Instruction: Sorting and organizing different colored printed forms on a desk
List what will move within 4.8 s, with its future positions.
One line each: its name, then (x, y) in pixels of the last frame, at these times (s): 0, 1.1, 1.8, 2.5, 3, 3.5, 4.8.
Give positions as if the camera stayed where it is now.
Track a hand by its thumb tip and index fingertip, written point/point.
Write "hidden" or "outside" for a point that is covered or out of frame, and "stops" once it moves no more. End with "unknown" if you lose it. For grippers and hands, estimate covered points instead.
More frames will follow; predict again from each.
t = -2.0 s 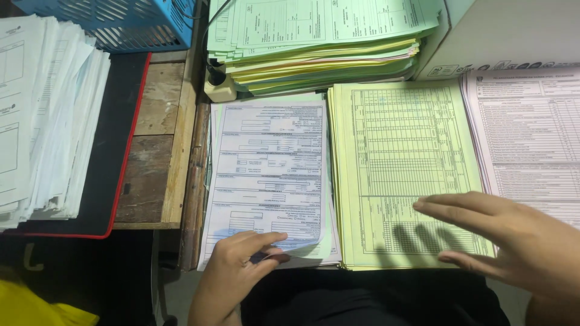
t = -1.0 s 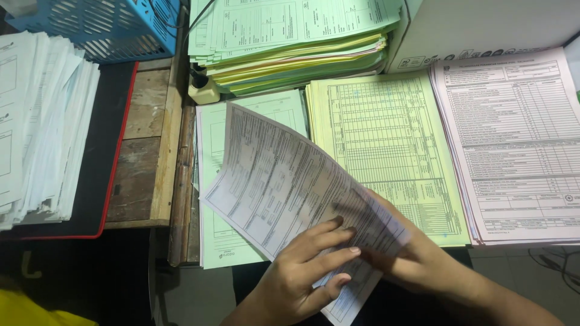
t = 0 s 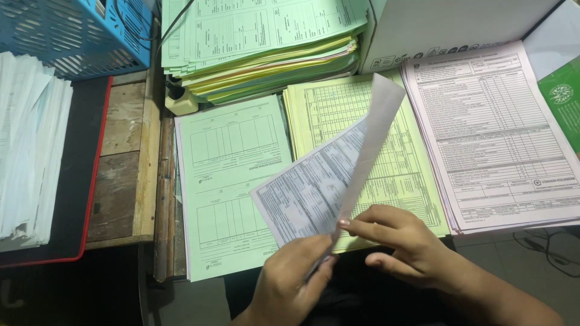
pink form with blue stain: (331, 177) (477, 155) (474, 146) (478, 146) (494, 135) (485, 138) (485, 138)
green form with two blank tables: (236, 186) (236, 186) (236, 186) (236, 186) (239, 179) (251, 181) (297, 36)
left hand: (333, 260)/(336, 237) (317, 278)/(319, 253) (282, 275)/(278, 229) (269, 261)/(267, 237) (253, 250)/(257, 233) (284, 270)/(293, 274) (257, 231)/(246, 210)
right hand: (372, 259)/(342, 224) outside (420, 251)/(403, 203) (455, 237)/(435, 217) (490, 196)/(490, 184) (400, 232)/(378, 196) (351, 9)/(352, 19)

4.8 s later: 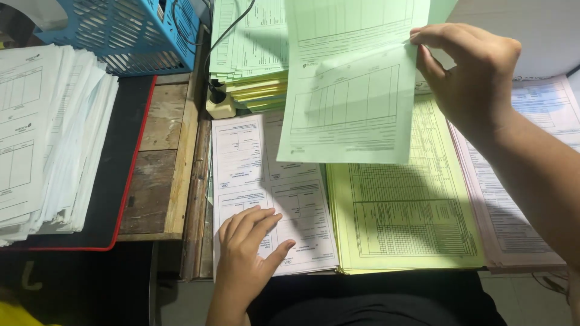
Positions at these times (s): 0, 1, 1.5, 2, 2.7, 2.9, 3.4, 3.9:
green form with two blank tables: (353, 56) (326, 44) (322, 38) stops
pink four-panel form: (270, 193) (270, 193) (270, 193) (270, 193) (270, 193) (291, 201) (291, 212) (289, 223)
left hand: (292, 242)/(281, 220) (292, 235)/(280, 218) (293, 236)/(281, 220) (293, 239)/(280, 227) (307, 284)/(291, 231) (283, 278)/(286, 251) (296, 276)/(277, 252) (294, 272)/(302, 266)
right hand: (415, 36)/(415, 46) (340, 64)/(327, 72) (363, 174)/(340, 126) (366, 98)/(362, 81) (434, 265)/(408, 231) (450, 279)/(419, 250) (422, 293)/(404, 281) (393, 273)/(381, 245)

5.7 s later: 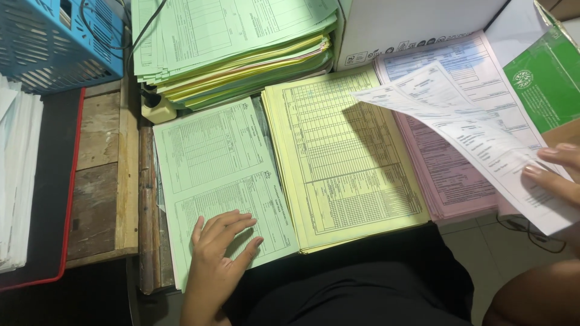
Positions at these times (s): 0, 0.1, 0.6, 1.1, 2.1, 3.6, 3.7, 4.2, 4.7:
pink four-panel form: hidden (466, 132) (464, 120) (477, 115) (418, 96) stops
green form with two dense tables: (222, 186) (222, 186) (222, 186) (222, 186) (222, 184) (294, 116) (285, 59) (249, 42) (244, 26)
left hand: (260, 241)/(257, 226) (261, 241)/(257, 226) (261, 241)/(257, 225) (261, 239)/(258, 225) (250, 256)/(251, 239) (199, 270)/(216, 250) (220, 245)/(229, 232) (251, 225)/(245, 221) (260, 233)/(245, 225)

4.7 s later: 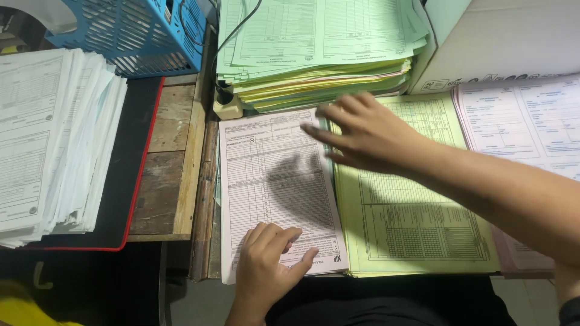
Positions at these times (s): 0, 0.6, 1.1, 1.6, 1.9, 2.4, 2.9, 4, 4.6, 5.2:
pink checklist form: (279, 192) (279, 192) (279, 192) (274, 184) (304, 194) (382, 217) (549, 175) (572, 180) (553, 180) (553, 180)
green four-panel form: hidden hidden hidden (306, 205) (306, 205) (306, 205) (306, 205) (306, 205) (306, 205) (293, 207)
left hand: (315, 249)/(300, 236) (327, 260)/(308, 235) (325, 280)/(317, 250) (259, 246)/(253, 238) (348, 283)/(355, 277) (319, 296)/(320, 302) (320, 248)/(314, 234) (326, 258)/(317, 239) (315, 280)/(320, 259) (305, 268)/(301, 262)
right hand: (329, 157)/(304, 123) (382, 96)/(378, 91) (449, 267)/(420, 235) (454, 268)/(429, 242) (406, 265)/(398, 231) (484, 219)/(495, 221) outside (546, 204)/(557, 179) (536, 192)/(550, 160) (526, 254)/(556, 193)

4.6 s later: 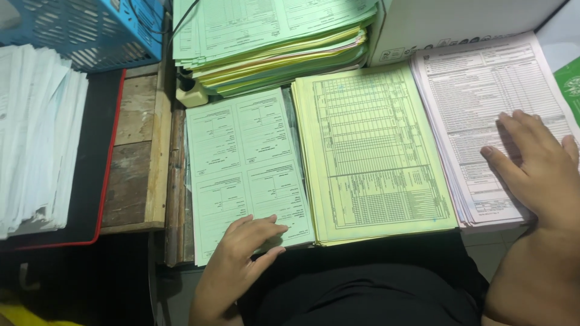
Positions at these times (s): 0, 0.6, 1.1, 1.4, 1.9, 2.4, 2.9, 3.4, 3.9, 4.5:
green four-panel form: (246, 169) (237, 171) (234, 173) (233, 173) (306, 186) (282, 190) (294, 180) (327, 125) (299, 17) (278, 18)
left hand: (283, 251)/(286, 230) (273, 240)/(267, 234) (255, 227)/(252, 216) (260, 229)/(255, 218) (304, 303)/(319, 289) (252, 264)/(245, 267) (252, 253)/(250, 254) (256, 221)/(237, 207) (258, 216)/(250, 207) (266, 210)/(259, 203)
right hand: (487, 148)/(500, 117) (468, 201)/(488, 139) (362, 240)/(347, 203) (352, 245)/(336, 209) (351, 211)/(361, 206) (394, 210)/(397, 197) (352, 220)/(339, 208) (395, 142)/(390, 134) outside (317, 36)/(324, 48)

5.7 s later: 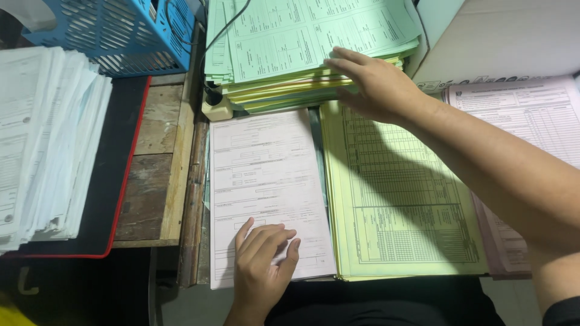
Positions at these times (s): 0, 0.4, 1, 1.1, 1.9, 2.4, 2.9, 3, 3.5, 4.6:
green four-panel form: (313, 32) (318, 46) stops
faintly printed pink form: (269, 195) (269, 195) (267, 188) (263, 196) (346, 242) (458, 201) (535, 173) (542, 173) (552, 178) (533, 176)
left hand: (299, 243)/(295, 237) (323, 284)/(312, 248) (277, 252)/(270, 244) (295, 266)/(295, 258) outside (288, 290)/(278, 288) (308, 273)/(306, 266) (309, 273)/(309, 267) (311, 274)/(311, 268) (291, 281)/(291, 261)
right hand: (336, 93)/(325, 62) (414, 264)/(387, 228) (425, 279)/(411, 263) (406, 278)/(397, 260) (429, 241)/(440, 220) unknown

